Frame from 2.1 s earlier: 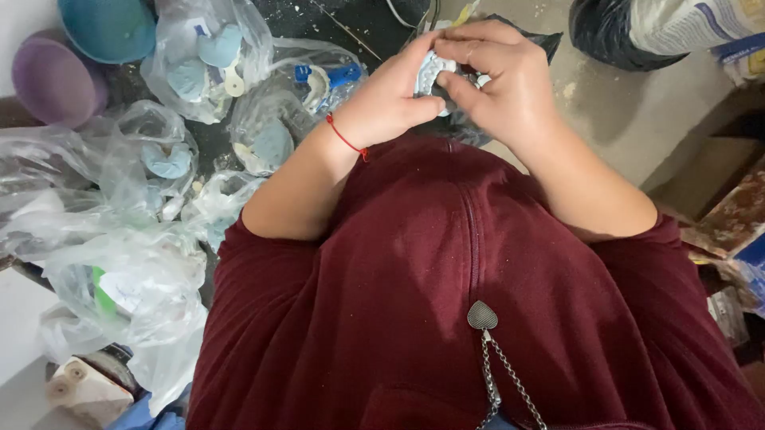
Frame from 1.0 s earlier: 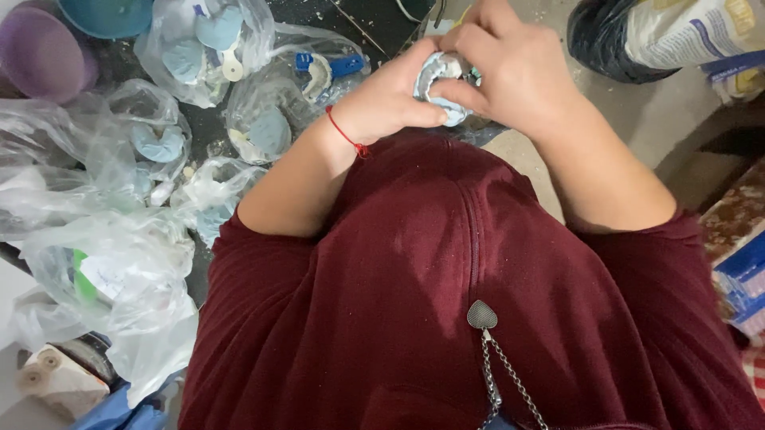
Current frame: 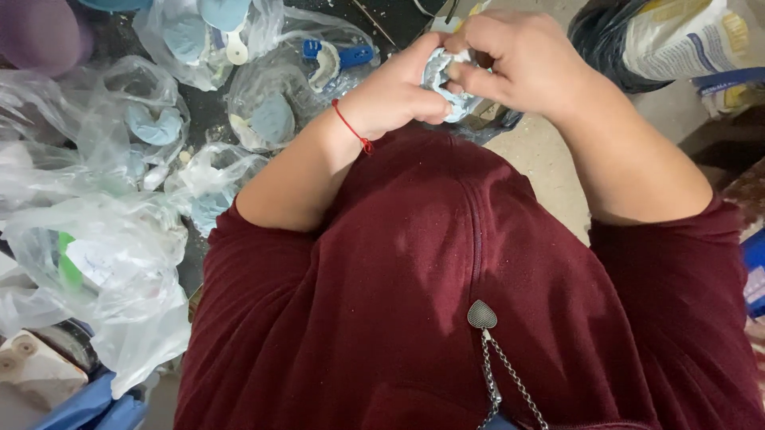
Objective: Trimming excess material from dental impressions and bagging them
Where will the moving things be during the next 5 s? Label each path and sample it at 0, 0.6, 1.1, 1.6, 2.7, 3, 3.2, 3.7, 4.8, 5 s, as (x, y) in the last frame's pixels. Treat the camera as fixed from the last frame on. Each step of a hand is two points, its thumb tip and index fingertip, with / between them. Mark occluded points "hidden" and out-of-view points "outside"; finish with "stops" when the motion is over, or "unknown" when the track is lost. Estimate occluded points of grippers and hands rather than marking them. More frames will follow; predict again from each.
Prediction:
light blue horseshoe dental cast: (445, 81) (448, 72) (449, 67) (462, 76) (534, 53) (537, 44) (538, 52) (532, 73) (358, 66) (353, 59)
left hand: (436, 112)/(464, 55) (453, 103)/(461, 39) (464, 103)/(467, 32) (464, 114)/(479, 46) (524, 103)/(569, 11) (545, 88)/outside (542, 104)/(554, 8) (530, 63)/(541, 21) (367, 67)/(369, 56) (361, 56)/(359, 41)
right hand: (455, 72)/(456, 51) (440, 75)/(470, 31) (460, 60)/(461, 31) (520, 58)/(483, 33) (577, 61)/(568, 54) (614, 58)/(558, 82) (590, 54)/(562, 88) (564, 51)/(562, 99) (426, 21)/outside (445, 26)/outside

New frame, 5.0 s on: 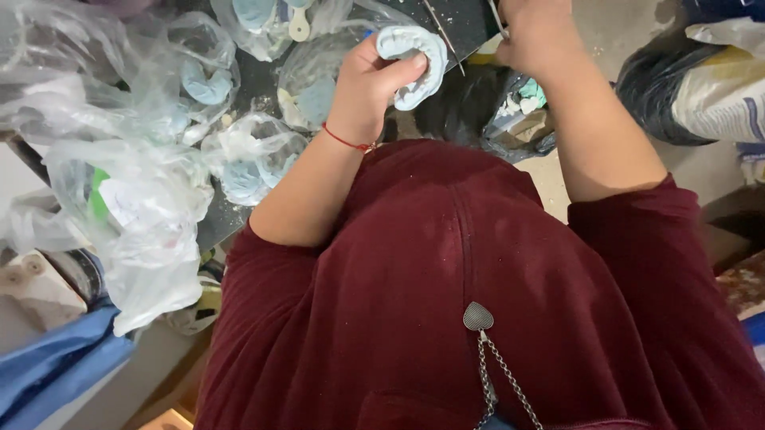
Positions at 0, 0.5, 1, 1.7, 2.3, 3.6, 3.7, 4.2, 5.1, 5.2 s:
light blue horseshoe dental cast: (416, 62) (580, 68) (628, 122) (608, 124) (610, 132) (602, 137) (603, 136) (581, 159) (629, 98) (627, 96)
metal cutting pliers: (496, 17) (588, 125) (628, 168) (623, 159) (617, 167) (622, 168) (640, 161) (655, 149) (623, 163) (613, 163)
left hand: (424, 61)/(425, 46) (589, 69)/(594, 51) (634, 127)/(641, 118) (613, 132)/(615, 123) (608, 144)/(611, 142) (597, 148)/(612, 140) (597, 148)/(610, 142) (574, 165)/(582, 166) (637, 105)/(640, 72) (637, 99)/(633, 69)
right hand: (506, 43)/(506, 10) (558, 165)/(569, 105) (591, 208)/(594, 169) (583, 204)/(591, 160) (588, 210)/(583, 183) (602, 208)/(596, 163) (611, 188)/(616, 150) (621, 153)/(619, 158) (576, 200)/(603, 140) (568, 200)/(592, 142)

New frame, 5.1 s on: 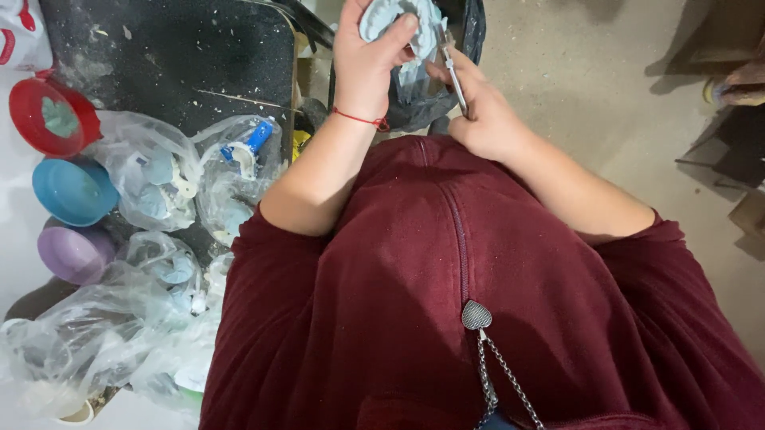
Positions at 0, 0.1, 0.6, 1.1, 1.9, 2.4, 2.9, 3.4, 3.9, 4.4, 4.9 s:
light blue horseshoe dental cast: (402, 21) (399, 22) (398, 23) (399, 24) (400, 25) (401, 38) (406, 39) (409, 53) (437, 46) (442, 31) (463, 12)
metal cutting pliers: (452, 69) (447, 75) (444, 73) (450, 69) (448, 67) (449, 68) (451, 67) (453, 66) (475, 34) (500, 19) outside
left hand: (411, 21)/outside (404, 18)/outside (402, 24)/(388, 5) (403, 29)/(390, 7) (403, 32)/(395, 17) (408, 45)/(402, 40) (414, 48)/(410, 43) (420, 59)/(416, 55) (431, 30)/(432, 29) (438, 17)/(437, 14) (461, 67)/outside
right hand: (459, 123)/(426, 64) (455, 128)/(423, 70) (453, 127)/(426, 85) (472, 114)/(440, 94) (461, 121)/(434, 84) (459, 112)/(437, 75) (465, 110)/(440, 86) (481, 108)/(452, 103) (505, 46)/(497, 41) unknown

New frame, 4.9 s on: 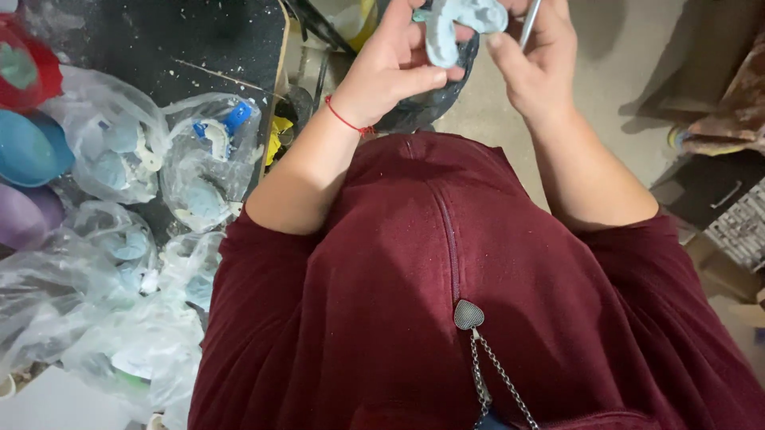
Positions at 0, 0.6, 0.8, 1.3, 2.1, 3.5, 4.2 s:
light blue horseshoe dental cast: (457, 24) (430, 24) (439, 31) (438, 35) (447, 35) hidden hidden
metal cutting pliers: (530, 21) (484, 57) (482, 53) (467, 59) (482, 39) (236, 29) hidden
white impression material: (216, 136) (216, 136) (216, 136) (216, 136) (216, 136) (216, 136) (224, 120)
thin metal carving tool: (220, 75) (220, 75) (220, 75) (220, 75) (220, 75) (220, 75) (235, 53)
left hand: (449, 77)/(440, 6) (440, 76)/outside (442, 79)/outside (404, 66)/outside (453, 71)/outside (207, 104)/(174, 134) (239, 131)/(217, 125)
right hand: (490, 32)/(492, 11) (516, 98)/(468, 71) (514, 102)/(465, 72) (506, 95)/(467, 94) (510, 59)/(493, 37) (245, 28)/(223, 10) (286, 61)/(289, 59)

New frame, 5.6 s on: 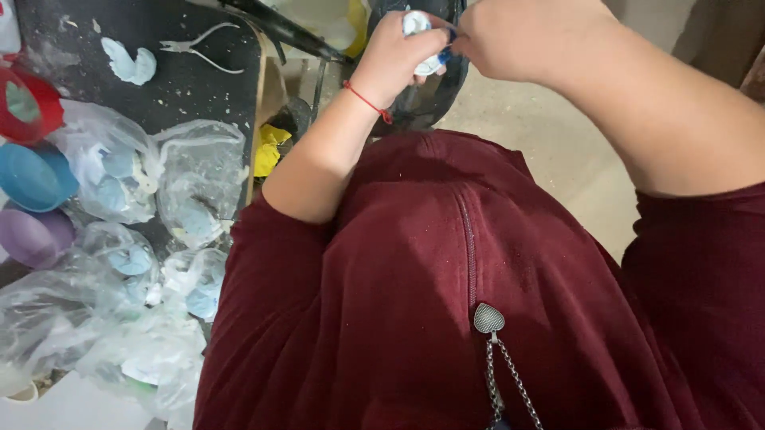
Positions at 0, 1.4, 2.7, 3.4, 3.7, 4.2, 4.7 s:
blue impression tray: (435, 50) (385, 65) (420, 53) (426, 37) (420, 38) (431, 56) (406, 38)
white impression material: (421, 38) (432, 58) hidden hidden hidden hidden hidden
thin metal carving tool: (454, 30) hidden (441, 58) (457, 34) (457, 46) (475, 55) (452, 45)
left hand: (447, 41)/(453, 49) (372, 27)/(398, 51) (414, 61)/(421, 33) (416, 41)/(426, 7) (411, 40)/(419, 10) (421, 45)/(410, 47) (397, 32)/(396, 6)
right hand: (469, 43)/(494, 50) (432, 66)/(447, 61) (435, 67)/(440, 59) (437, 31)/(437, 44) (436, 61)/(433, 40) (452, 12)/(457, 41) (442, 10)/(442, 25)

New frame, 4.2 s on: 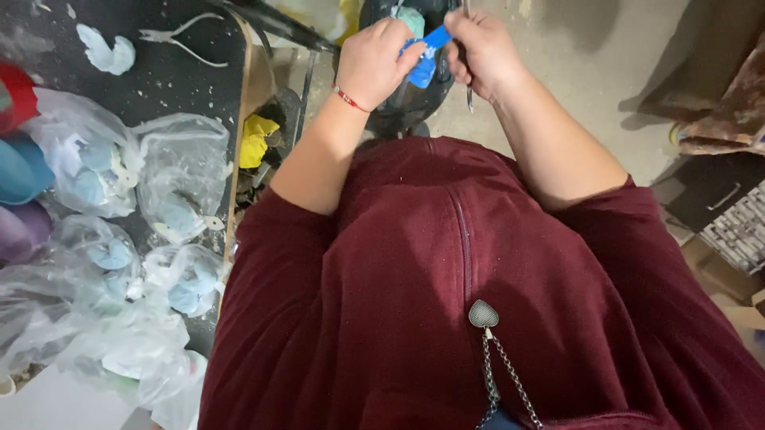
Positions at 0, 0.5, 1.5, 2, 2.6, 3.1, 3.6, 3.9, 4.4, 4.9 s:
blue impression tray: (424, 55) (400, 35) hidden hidden hidden hidden hidden hidden hidden hidden
thin metal carving tool: (469, 57) (447, 45) hidden hidden hidden outside (316, 31) (266, 59) (175, 109) (175, 109)
light blue cast on white tray: (179, 217) (179, 217) (179, 217) (179, 217) (179, 217) (179, 217) (179, 217) (179, 217) (193, 199) (102, 258)
left hand: (415, 43)/(403, 45) (391, 28)/(390, 1) outside outside/(414, 11) outside (376, 103)/(364, 92) (316, 224)/(307, 214) (260, 221)/(249, 214) (212, 210)/(166, 184) (123, 269)/(79, 247)
right hand: (447, 11)/(451, 41) (436, 8)/(437, 23) unknown

